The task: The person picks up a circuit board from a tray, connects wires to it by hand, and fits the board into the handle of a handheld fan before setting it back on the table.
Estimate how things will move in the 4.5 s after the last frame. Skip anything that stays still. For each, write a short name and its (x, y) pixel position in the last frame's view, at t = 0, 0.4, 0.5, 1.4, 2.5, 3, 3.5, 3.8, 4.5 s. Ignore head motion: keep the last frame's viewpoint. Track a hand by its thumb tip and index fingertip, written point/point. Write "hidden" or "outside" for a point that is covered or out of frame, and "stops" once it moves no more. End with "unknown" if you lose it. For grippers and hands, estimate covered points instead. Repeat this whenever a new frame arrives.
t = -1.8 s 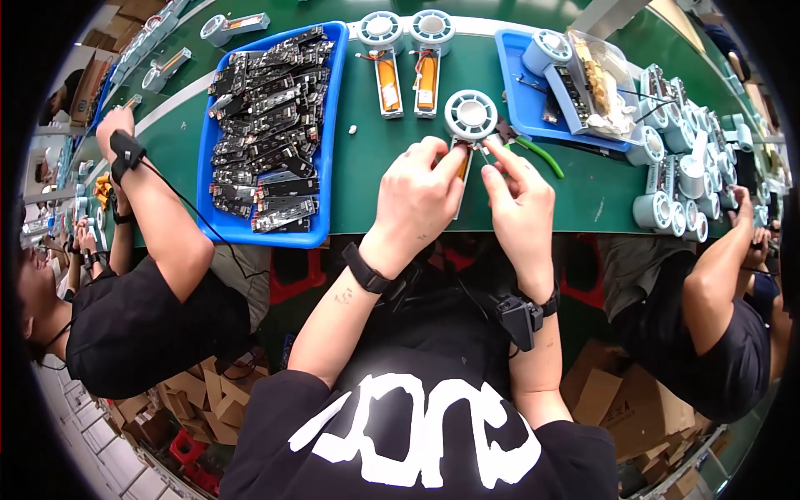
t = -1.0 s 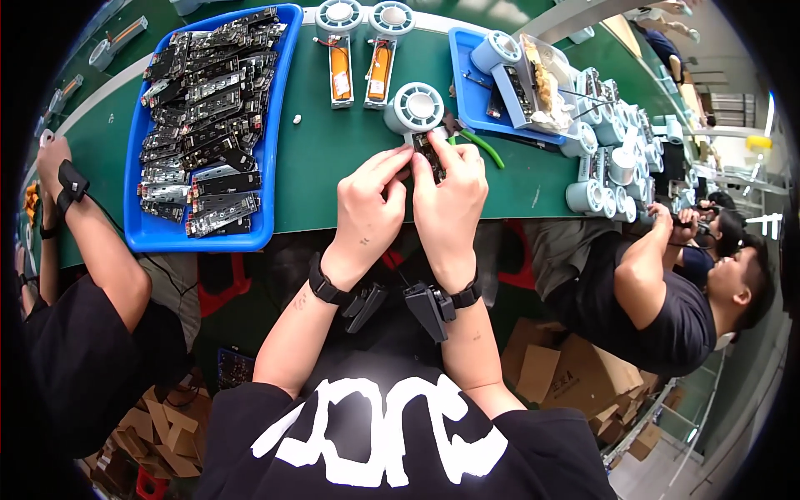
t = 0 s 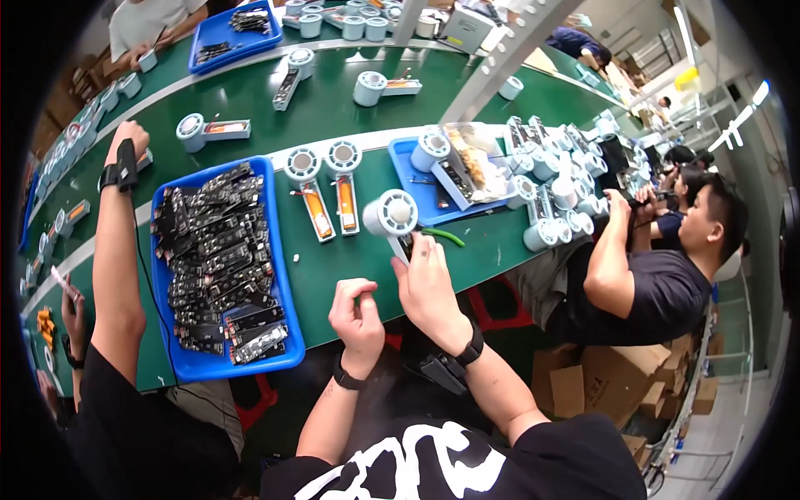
light blue handheld fan: (398, 227) (371, 53) (352, 57) (446, 120) stops
light blue handheld fan: (382, 87) (382, 87) (382, 87) (401, 89) (388, 239) (382, 244) (386, 258) (388, 250) (390, 249)
black circuit board: (406, 246) (416, 221) (420, 211) (451, 135) (451, 135) (451, 135) (451, 135) (451, 135) hidden
black circuit board: (260, 345) (260, 345) (260, 345) (260, 345) (264, 343) (356, 354) (361, 295) (353, 293) (349, 299)
left hand: (370, 289)/(377, 286) (362, 290)/(368, 288) (345, 298)/(351, 295) (353, 292)/(358, 289) (266, 336)/(252, 334) (355, 343)/(339, 324) (383, 285)/(374, 276) (371, 276)/(364, 272) (341, 278)/(351, 265)
right hand: (398, 253)/(416, 223) (347, 88)/(366, 71) (337, 88)/(359, 71) (391, 82)/(401, 56) (404, 218)/(415, 214) (377, 292)/(400, 276) (395, 267)/(391, 252) (391, 267)/(382, 259) (374, 277)/(372, 269)

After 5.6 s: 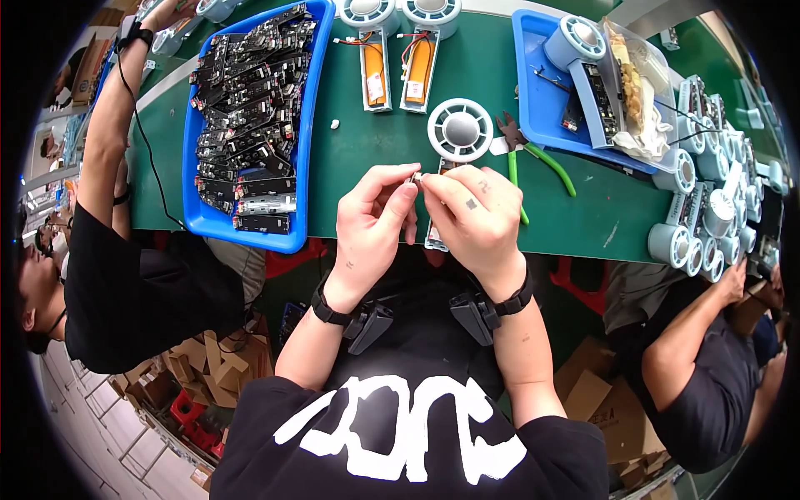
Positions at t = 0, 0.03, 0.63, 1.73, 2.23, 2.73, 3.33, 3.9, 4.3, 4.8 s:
black circuit board: (411, 187) (411, 188) hidden (440, 183) (509, 181) (512, 185) (505, 201) (501, 195) (497, 189) (489, 184)
left hand: (410, 188)/(418, 172) (410, 187)/(418, 170) (412, 191)/(423, 176) (434, 161)/(450, 144) (457, 201)/(474, 184) (446, 199)/(455, 191) (473, 176)/(476, 163) (478, 176)/(480, 164) (478, 179)/(481, 171) (464, 184)/(467, 171)
right hand: (428, 186)/(430, 180) (428, 186)/(429, 179) (433, 191)/(433, 181) (435, 203)/(458, 146) (480, 148)/(467, 120) (485, 154)/(469, 125) (500, 187)/(498, 146) (489, 201)/(495, 159) (484, 202)/(495, 162) (485, 205)/(491, 168)

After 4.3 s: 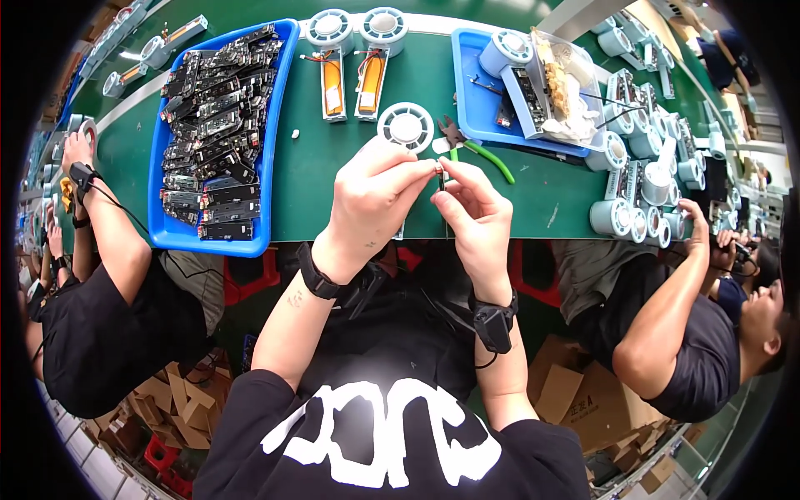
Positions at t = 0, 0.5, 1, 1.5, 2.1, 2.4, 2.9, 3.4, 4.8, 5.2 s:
black circuit board: (442, 182) (435, 180) (437, 184) (443, 185) (427, 148) (454, 176) (448, 181) (455, 159) (456, 193) (461, 179)
left hand: (425, 173)/(427, 165) (413, 178)/(415, 166) (411, 182)/(409, 174) (421, 191)/(421, 180) (391, 182)/(387, 166) (407, 186)/(405, 167) (425, 186)/(421, 180) (407, 167)/(404, 157) (427, 180)/(419, 170) (410, 175)/(399, 165)
right hand: (432, 196)/(439, 158) (433, 199)/(436, 165) (440, 200)/(435, 172) (447, 202)/(435, 174) (430, 166)/(419, 138) (448, 166)/(436, 136) (443, 195)/(447, 163) (454, 172)/(457, 142) (449, 200)/(459, 167) (456, 191)/(463, 164)

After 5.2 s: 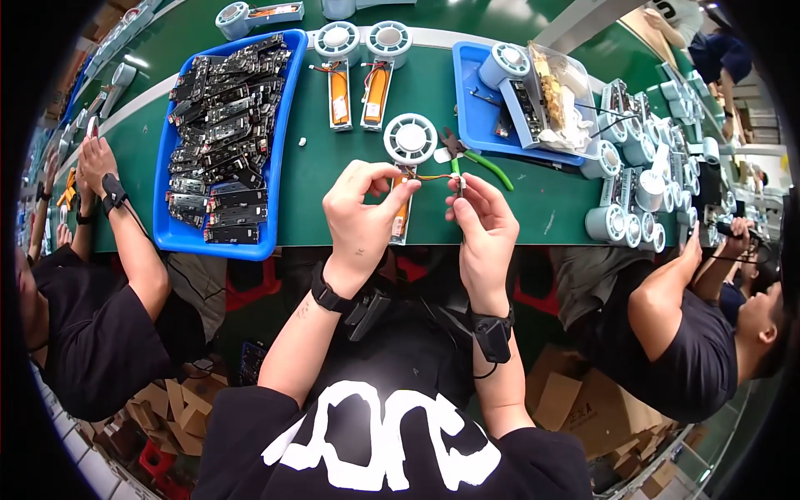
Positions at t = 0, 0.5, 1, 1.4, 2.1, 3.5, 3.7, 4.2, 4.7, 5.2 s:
black circuit board: (460, 187) (451, 178) (444, 184) (443, 181) (442, 179) (433, 181) (430, 182) (425, 187) (439, 190) (433, 193)
left hand: (412, 183)/(401, 174) (417, 176)/(415, 168) (418, 183)/(420, 176) (419, 183)/(415, 177) (418, 181)/(411, 178) (412, 183)/(407, 177) (409, 184)/(404, 179) (412, 190)/(409, 179) (415, 191)/(417, 182) (411, 192)/(410, 184)
right hand: (455, 199)/(462, 173) (442, 194)/(453, 166) (440, 200)/(444, 173) (443, 197)/(445, 170) (441, 196)/(440, 168) (430, 198)/(430, 167) (428, 200)/(427, 169) (423, 202)/(426, 172) (434, 205)/(437, 177) (429, 208)/(436, 178)

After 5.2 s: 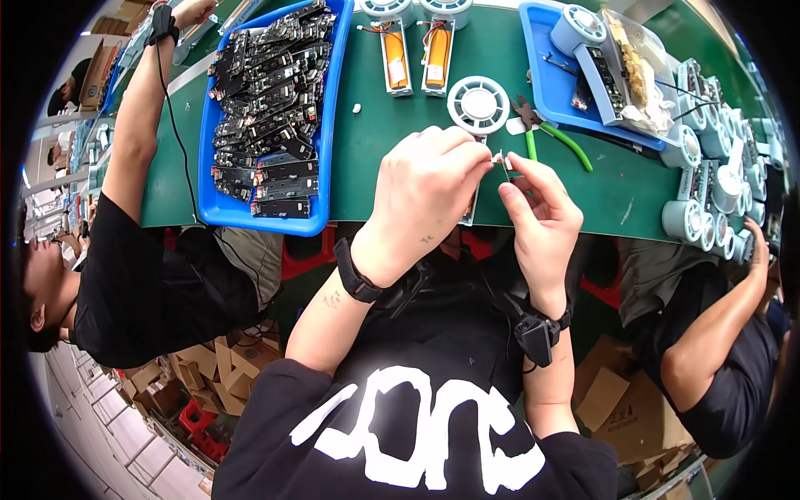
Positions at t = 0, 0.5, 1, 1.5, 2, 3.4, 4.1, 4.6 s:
black circuit board: (506, 169) (507, 165) (506, 165) (502, 171) (507, 173) (534, 161) (501, 159) (498, 166)
left hand: (482, 166)/(481, 157) (483, 162)/(479, 154) (481, 163)/(480, 154) (478, 168)/(486, 153) (478, 168)/(487, 154) (484, 160)/(479, 148) (457, 191)/(469, 155) (459, 188)/(473, 145)
right hand: (501, 185)/(510, 152) (499, 184)/(507, 151) (504, 183)/(503, 152) (501, 185)/(496, 153) (502, 186)/(494, 155) (525, 170)/(527, 145) (495, 170)/(504, 144) (487, 174)/(498, 147)

